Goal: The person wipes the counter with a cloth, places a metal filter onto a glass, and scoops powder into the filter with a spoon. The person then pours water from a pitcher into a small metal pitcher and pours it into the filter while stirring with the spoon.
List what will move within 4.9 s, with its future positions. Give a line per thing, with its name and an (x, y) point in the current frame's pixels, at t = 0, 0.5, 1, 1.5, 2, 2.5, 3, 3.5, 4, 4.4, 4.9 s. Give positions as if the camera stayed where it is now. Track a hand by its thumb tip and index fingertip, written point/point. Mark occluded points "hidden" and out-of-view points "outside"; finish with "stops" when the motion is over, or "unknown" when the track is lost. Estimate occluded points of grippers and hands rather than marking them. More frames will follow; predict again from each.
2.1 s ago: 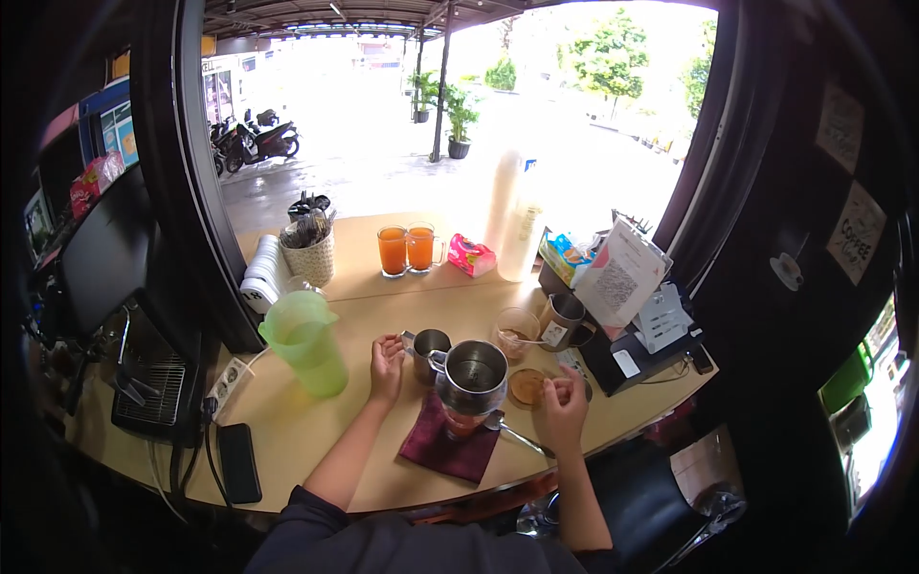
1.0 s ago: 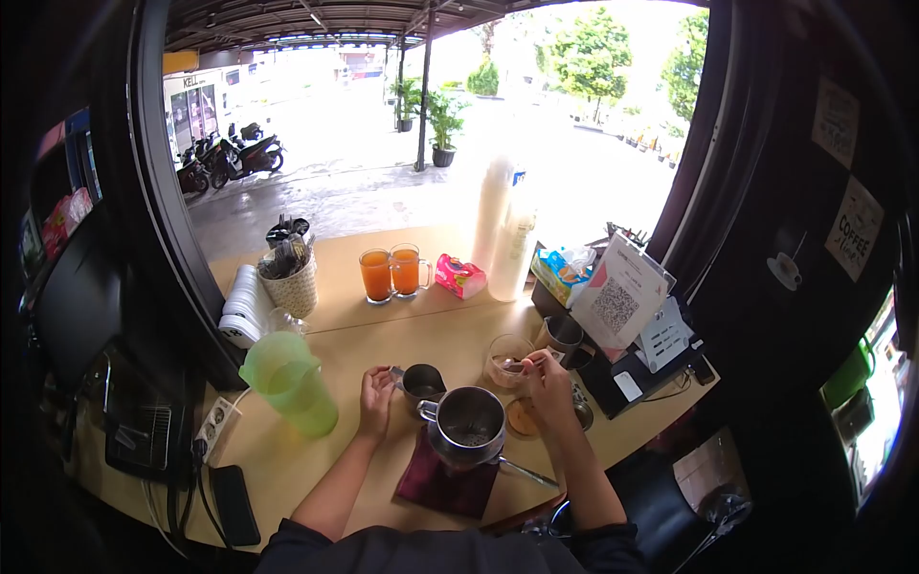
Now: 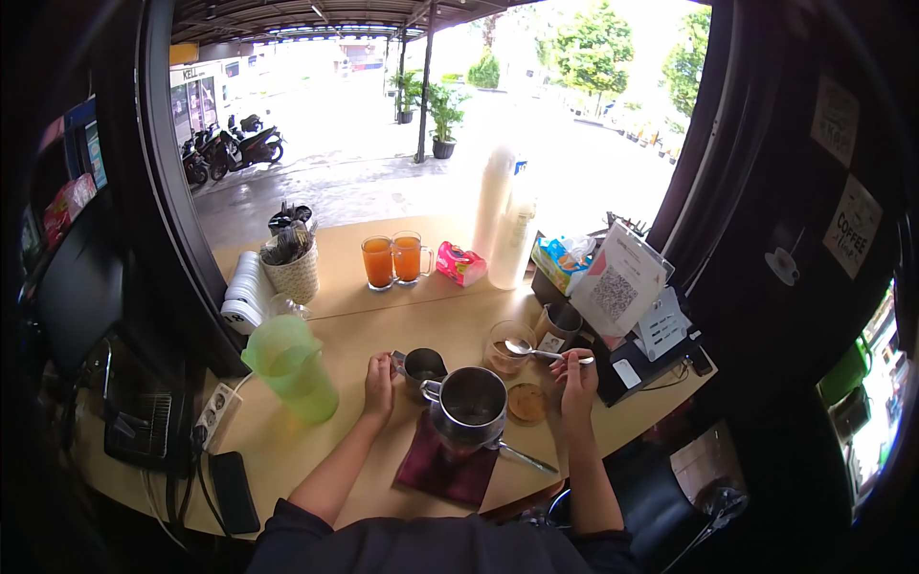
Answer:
metal spoon: (549, 354) (554, 356) (561, 377) (524, 403) (524, 403) (515, 408) (528, 410) (512, 419) (567, 370) (534, 352) (540, 350)
left hand: (382, 355)/(391, 353) (370, 340)/(394, 336) (377, 339)/(402, 341) (380, 339)/(404, 342) (383, 340)/(406, 344) stops
right hand: (574, 352)/(565, 356) (580, 354)/(572, 357) (623, 373)/(608, 380) (556, 411)/(554, 411) (554, 416)/(556, 415) (534, 424)/(538, 422) (556, 420)/(556, 420) (542, 431)/(538, 428) (622, 368)/(604, 375) (547, 348)/(546, 351) (560, 346)/(555, 349)

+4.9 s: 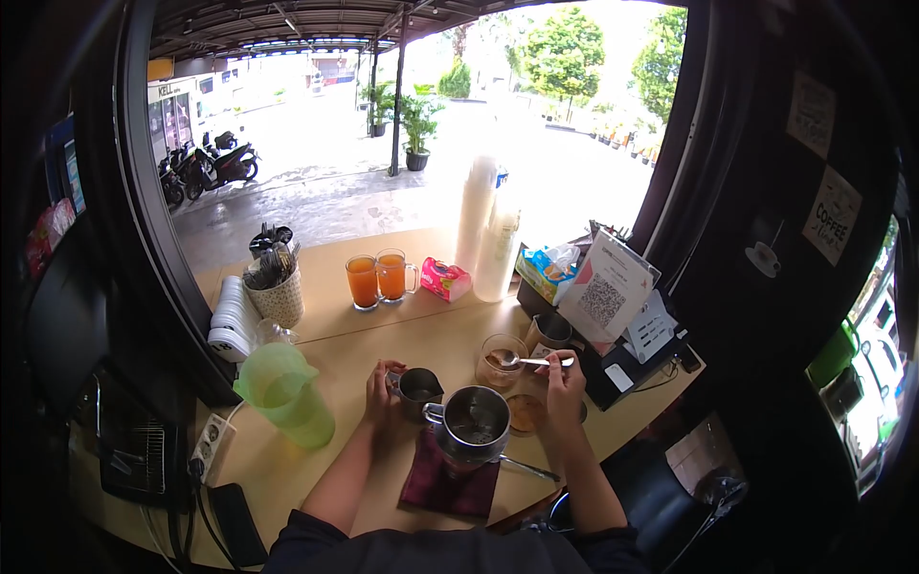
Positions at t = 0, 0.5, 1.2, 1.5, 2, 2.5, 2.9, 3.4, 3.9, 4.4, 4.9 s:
metal spoon: (534, 362) (543, 358) (545, 357) (546, 357) (545, 357) (549, 356) (549, 355) (576, 357) (551, 418) (551, 426) (549, 425)
right hand: (553, 356)/(548, 360) (561, 359)/(557, 360) (566, 358)/(561, 359) (568, 357)/(563, 360) (568, 357)/(562, 360) (572, 357)/(566, 359) (573, 357)/(566, 359) (616, 355)/(607, 357) (605, 416)/(594, 421) (593, 436)/(585, 436) (603, 433)/(591, 433)

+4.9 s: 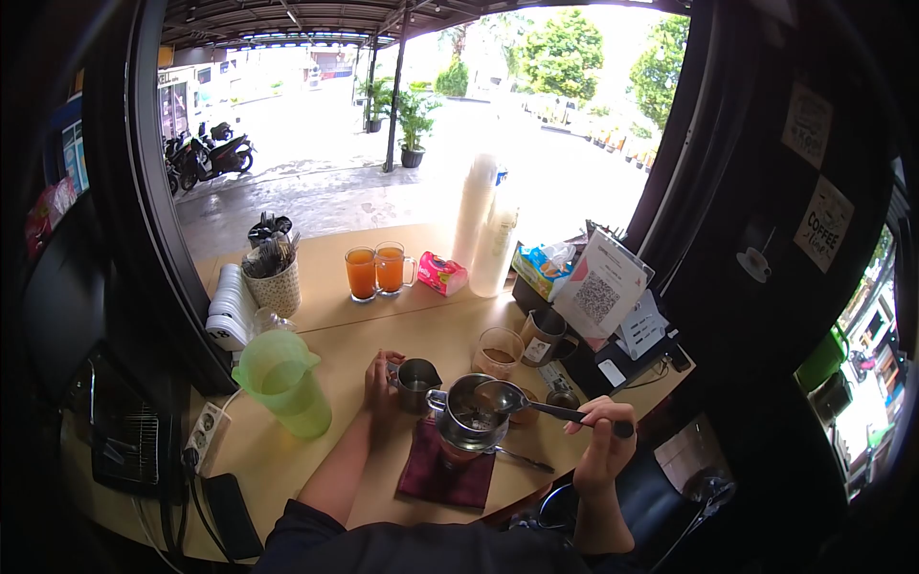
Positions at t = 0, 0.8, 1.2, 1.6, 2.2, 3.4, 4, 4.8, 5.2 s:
metal spoon: (551, 410) (533, 371) (519, 362) (519, 362) (512, 392) (516, 400) (518, 403) (531, 358) (524, 357)
right hand: (603, 418)/(591, 418) (585, 340)/(572, 344) (559, 321)/(543, 333) (555, 320)/(541, 332) (517, 398)/(521, 389) (520, 406)/(524, 398) (523, 413)/(528, 404) (556, 360)/(549, 360) (540, 361)/(540, 355)

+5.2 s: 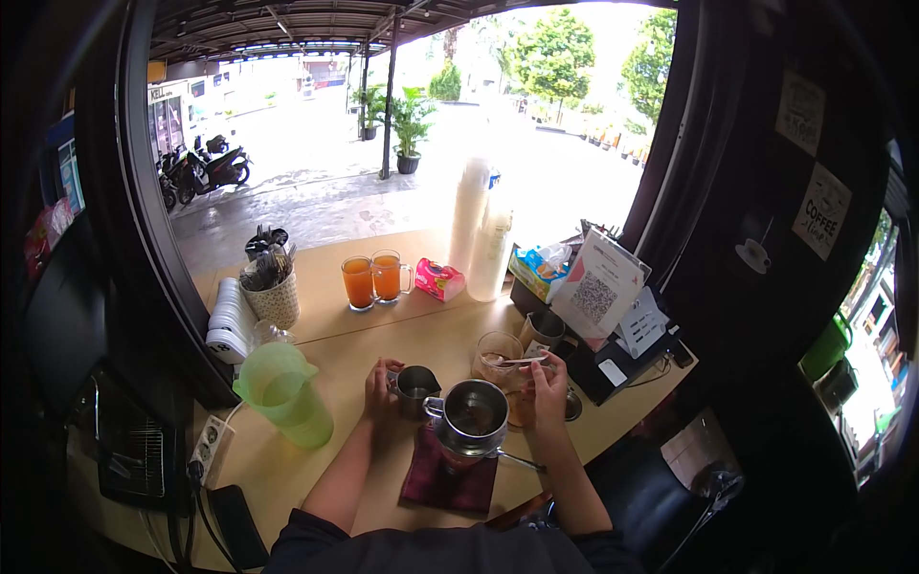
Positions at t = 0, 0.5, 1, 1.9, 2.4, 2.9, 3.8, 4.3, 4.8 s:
metal spoon: (517, 459) (517, 459) (520, 454) (555, 440) (616, 407) (552, 403) (537, 408) stops
small metal pitcher: (416, 390) (416, 390) (408, 388) (394, 352) (420, 346) (433, 350) (436, 359) (442, 361) (445, 360)
left hand: (381, 361)/(400, 365) (392, 367)/(395, 382) (387, 363)/(383, 379) (365, 317)/(365, 333) (393, 284)/(392, 301) (420, 290)/(416, 312) (438, 305)/(413, 329) (444, 310)/(425, 329) (448, 312)/(436, 324)
right hand: (538, 363)/(539, 358) (528, 456)/(539, 448) (526, 462)/(535, 458) (553, 458)/(552, 453) (636, 417)/(618, 411) (558, 400)/(549, 397) (534, 409)/(530, 398) (536, 405)/(532, 398) (538, 400)/(532, 399)

